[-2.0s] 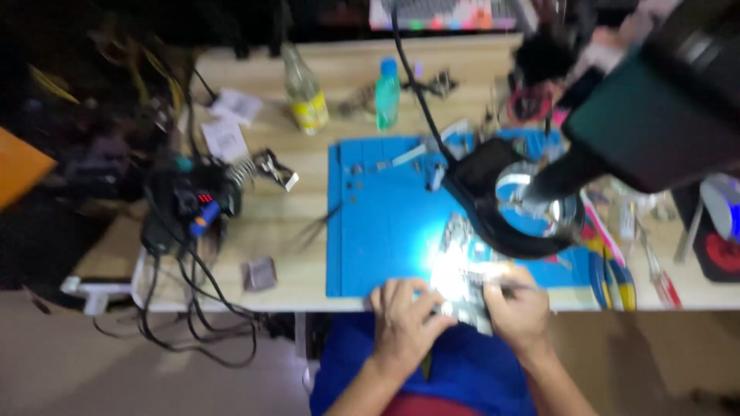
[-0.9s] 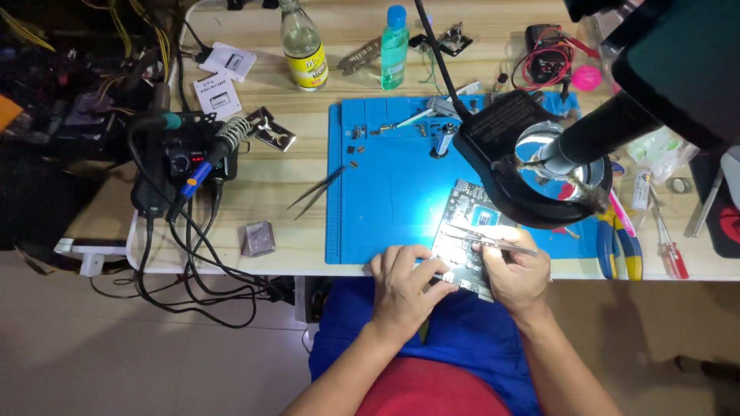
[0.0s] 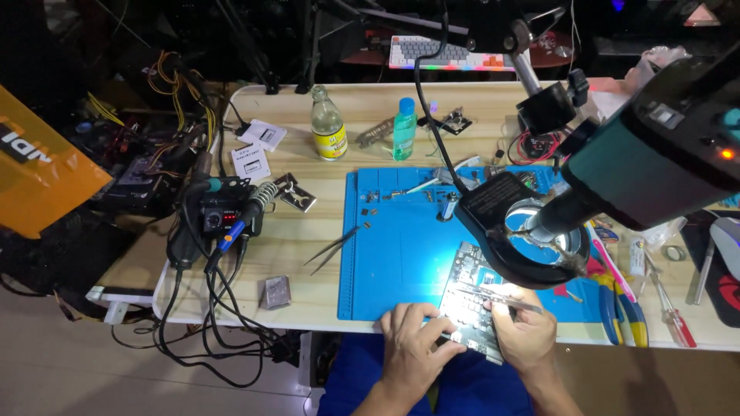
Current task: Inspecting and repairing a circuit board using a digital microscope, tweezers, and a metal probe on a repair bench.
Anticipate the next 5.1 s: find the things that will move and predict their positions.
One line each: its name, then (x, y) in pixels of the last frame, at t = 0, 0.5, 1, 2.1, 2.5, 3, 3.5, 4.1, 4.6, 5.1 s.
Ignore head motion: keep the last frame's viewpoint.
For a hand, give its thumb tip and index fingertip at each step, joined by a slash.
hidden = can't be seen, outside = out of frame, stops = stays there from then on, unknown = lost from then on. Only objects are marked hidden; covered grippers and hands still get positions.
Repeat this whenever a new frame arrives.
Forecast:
flat silver metal probe: (504, 300) (503, 300) (502, 299) (524, 303) (520, 301) stops
right hand: (497, 301)/(491, 298) (492, 302)/(496, 290) (494, 303)/(494, 291) (515, 302)/(514, 295) (512, 300)/(509, 294) (511, 300)/(506, 294) (509, 303)/(506, 300) stops

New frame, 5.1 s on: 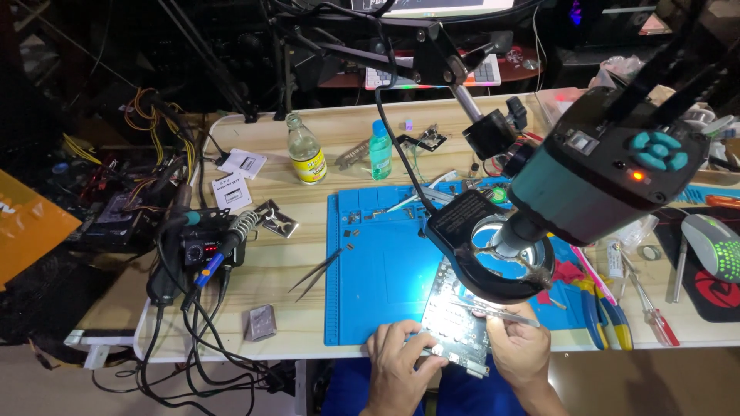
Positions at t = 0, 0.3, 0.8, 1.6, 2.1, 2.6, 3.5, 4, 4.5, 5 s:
left hand: (445, 362)/(432, 351) (444, 363)/(432, 350) (444, 363)/(433, 352) (449, 363)/(434, 352) (449, 363)/(434, 352) (448, 361)/(433, 352) (446, 362)/(434, 352) (448, 363)/(434, 351) (452, 359)/(424, 340) (463, 358)/(426, 318)

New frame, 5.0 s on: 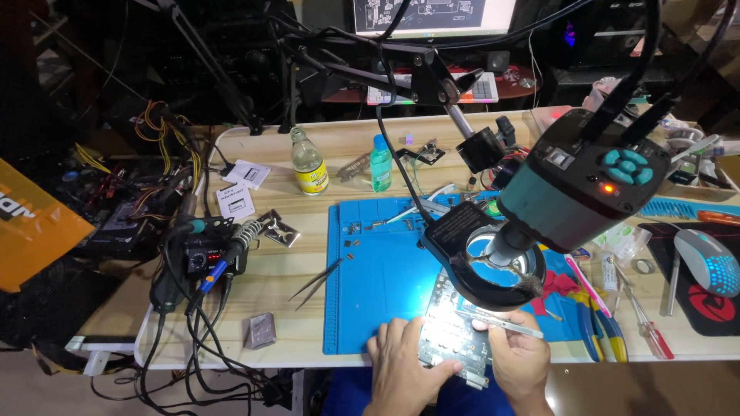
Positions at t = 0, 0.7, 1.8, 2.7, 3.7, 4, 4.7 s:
left hand: (461, 367)/(425, 326) (469, 380)/(425, 323) (468, 376)/(425, 322) (465, 376)/(424, 320) (470, 381)/(424, 321) stops
right hand: (493, 321)/(488, 321) (490, 319)/(494, 316) (489, 318)/(500, 317) (490, 319)/(494, 318) (496, 321)/(501, 315) (496, 321)/(501, 313) (497, 322)/(501, 308)

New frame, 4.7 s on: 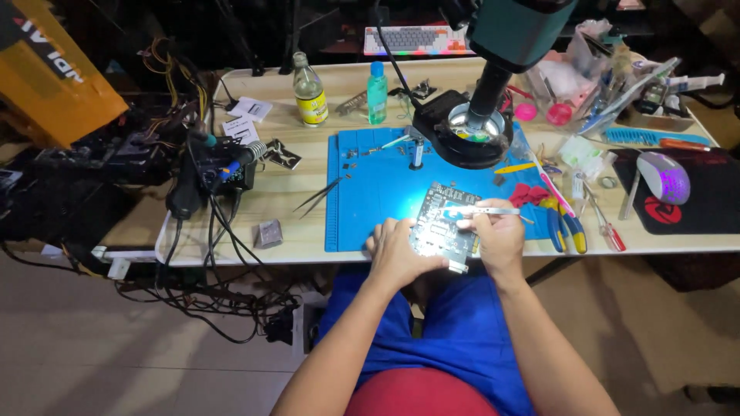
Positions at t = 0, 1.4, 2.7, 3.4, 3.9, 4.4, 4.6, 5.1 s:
flat silver metal probe: (483, 210) (477, 224) stops
right hand: (476, 217)/(480, 205) (474, 225)/(467, 221) (477, 231)/(470, 240) (475, 231)/(469, 235) (475, 229)/(468, 231) (473, 228)/(466, 224) stops

